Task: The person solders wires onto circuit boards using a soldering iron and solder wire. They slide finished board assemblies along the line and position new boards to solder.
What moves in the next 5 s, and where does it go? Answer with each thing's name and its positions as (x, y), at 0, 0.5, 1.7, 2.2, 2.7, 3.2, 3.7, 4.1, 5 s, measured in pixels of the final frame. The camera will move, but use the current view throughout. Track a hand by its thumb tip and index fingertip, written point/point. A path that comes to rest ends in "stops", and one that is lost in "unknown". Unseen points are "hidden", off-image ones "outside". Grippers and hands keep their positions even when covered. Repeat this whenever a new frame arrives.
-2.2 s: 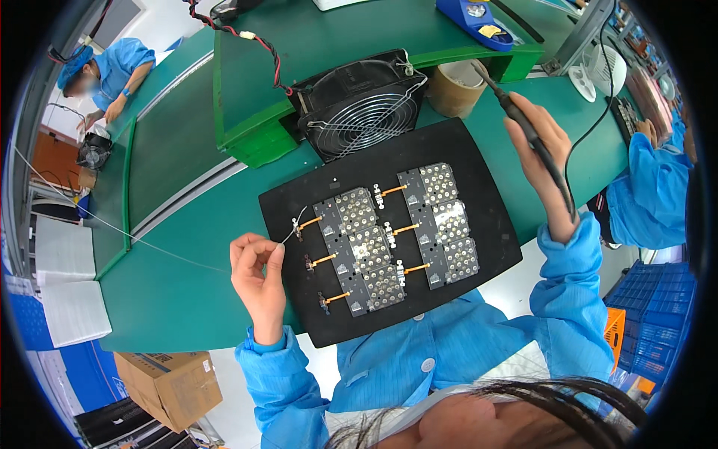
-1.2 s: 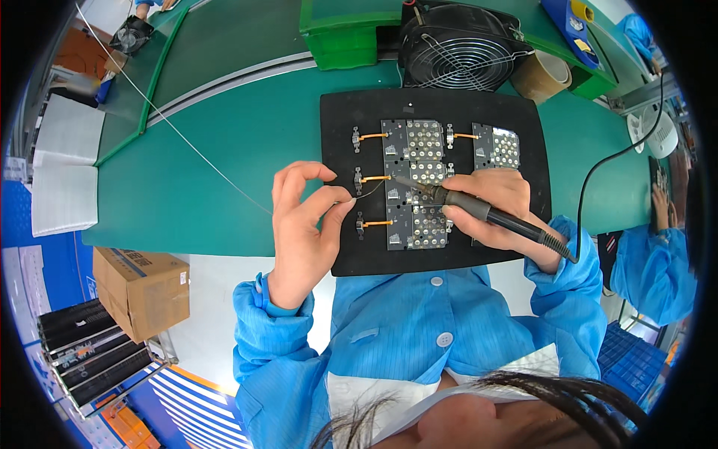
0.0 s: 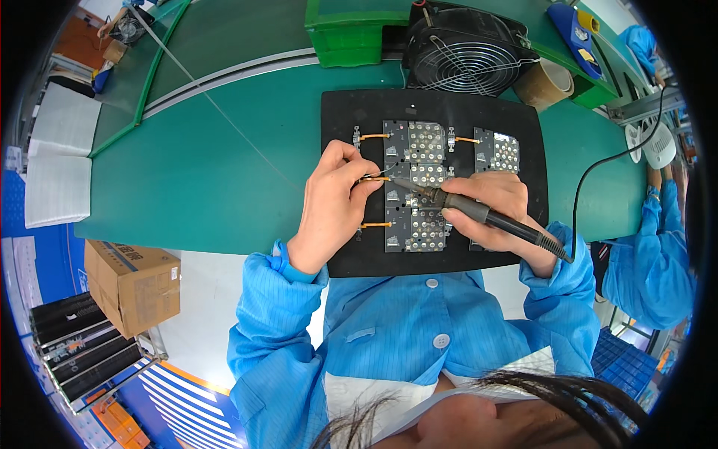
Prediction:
soldering iron: (478, 211) (478, 208) (481, 202) (492, 201) (606, 172) (547, 205) (479, 253) stops
solder wire: (247, 139) (247, 143) (249, 140) (245, 139) (195, 162) (210, 149) (248, 149) (253, 147) (258, 155)
left hand: (373, 184)/(371, 175) (373, 180)/(371, 174) (373, 179)/(373, 172) (374, 177)/(373, 171) (318, 174)/(313, 180) (329, 211)/(326, 208) (348, 234)/(351, 231) (354, 230)/(355, 229) (366, 221)/(370, 215)
right hand: (447, 211)/(447, 187) (448, 210)/(448, 185) (448, 210)/(450, 182) (459, 208)/(458, 181) (584, 146)/(593, 131) (517, 194)/(527, 163) (448, 255)/(448, 228) stops

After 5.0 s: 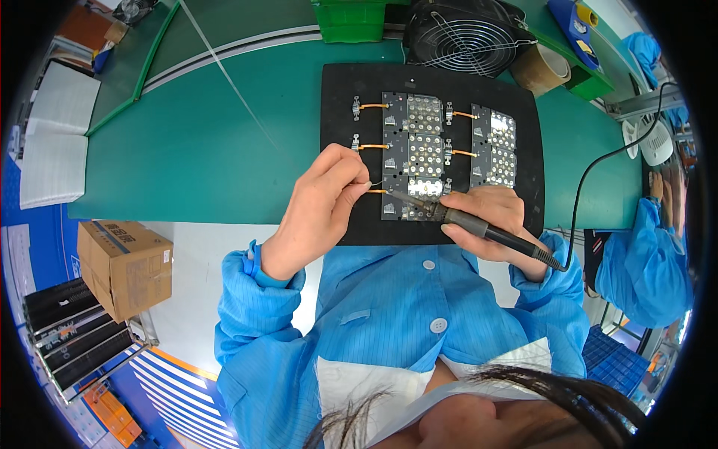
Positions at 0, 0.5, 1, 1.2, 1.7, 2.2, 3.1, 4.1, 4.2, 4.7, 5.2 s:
soldering iron: (476, 226) (477, 226) (479, 221) (478, 219) (479, 222) (491, 218) (565, 150) (551, 149) (546, 150) (541, 152) (540, 152)
solder wire: (256, 121) (268, 124) (269, 123) (265, 126) (264, 125) (245, 99) (339, 14) (306, 38) (308, 38) (313, 45) (323, 42)
left hand: (361, 191)/(366, 184) (370, 192)/(372, 186) (369, 195)/(369, 186) (368, 195)/(369, 188) (368, 196)/(369, 188) (363, 191)/(363, 185) (467, 161)/(465, 154) (424, 129)/(432, 120) (425, 130)/(433, 123) (427, 125)/(435, 117) (438, 123)/(447, 115)
right hand: (446, 227)/(444, 199) (446, 227)/(444, 199) (446, 224)/(445, 198) (446, 223)/(445, 196) (446, 226)/(445, 198) (462, 220)/(463, 191) (539, 147)/(558, 108) (528, 151)/(526, 125) (523, 147)/(523, 126) (518, 147)/(519, 129) (518, 147)/(518, 131)

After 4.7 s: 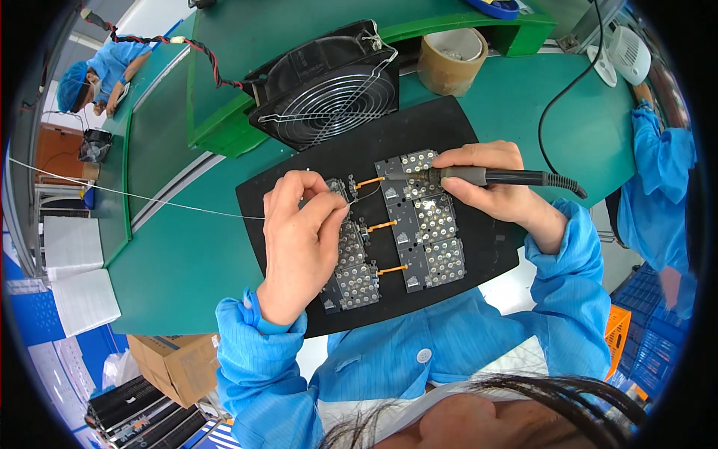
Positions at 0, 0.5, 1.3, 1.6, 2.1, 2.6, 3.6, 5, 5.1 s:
soldering iron: (476, 175) (475, 177) (475, 175) (476, 175) (477, 174) hidden (531, 160) (489, 235) (489, 235)
solder wire: (196, 209) (204, 197) (215, 197) (233, 175) (236, 175) (238, 175) (217, 217) (231, 205) (231, 203)
left hand: (335, 212)/(335, 204) (347, 201)/(348, 193) (355, 193)/(354, 185) (366, 186)/(365, 174) (366, 183)/(364, 175) (366, 184)/(365, 176) (348, 232)/(347, 226) (373, 228)/(370, 218) (373, 228)/(372, 217)

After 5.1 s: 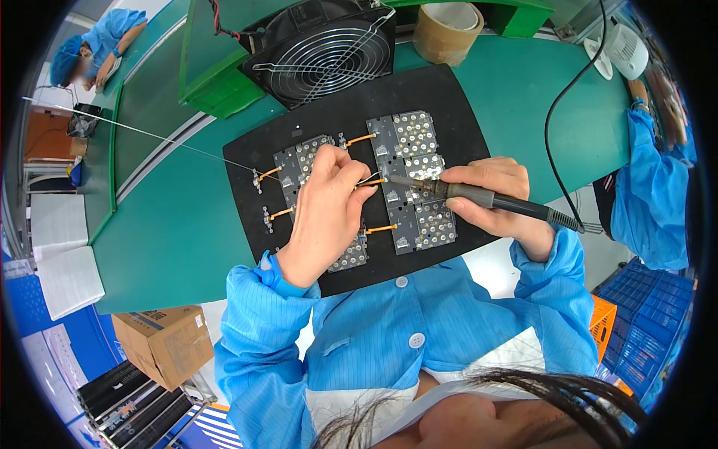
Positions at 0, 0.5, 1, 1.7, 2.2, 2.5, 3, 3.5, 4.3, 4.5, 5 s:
soldering iron: (482, 198) (484, 197) (484, 192) (485, 194) (524, 82) (512, 139) (454, 249) (488, 260) (489, 252) stops
solder wire: (219, 158) (221, 156) (223, 158) (224, 159) (222, 163) (219, 185) (241, 234) (225, 226) (237, 199) (244, 196) (247, 196)
left hand: (363, 189)/(362, 177) (365, 186)/(364, 178) (367, 185)/(365, 179) (367, 185)/(365, 179) (356, 180)/(354, 174) (363, 205)/(362, 203) (364, 281)/(384, 271) (345, 259)/(348, 254) (363, 244)/(364, 237) (368, 236)/(371, 230) (375, 226)/(373, 217)
right hand: (446, 205)/(445, 177) (447, 205)/(446, 177) (446, 204)/(446, 174) (451, 207)/(448, 176) (494, 68)/(496, 40) (470, 125)/(465, 88) (424, 271)/(403, 237) (457, 265)/(456, 230) (460, 255)/(456, 226) stops

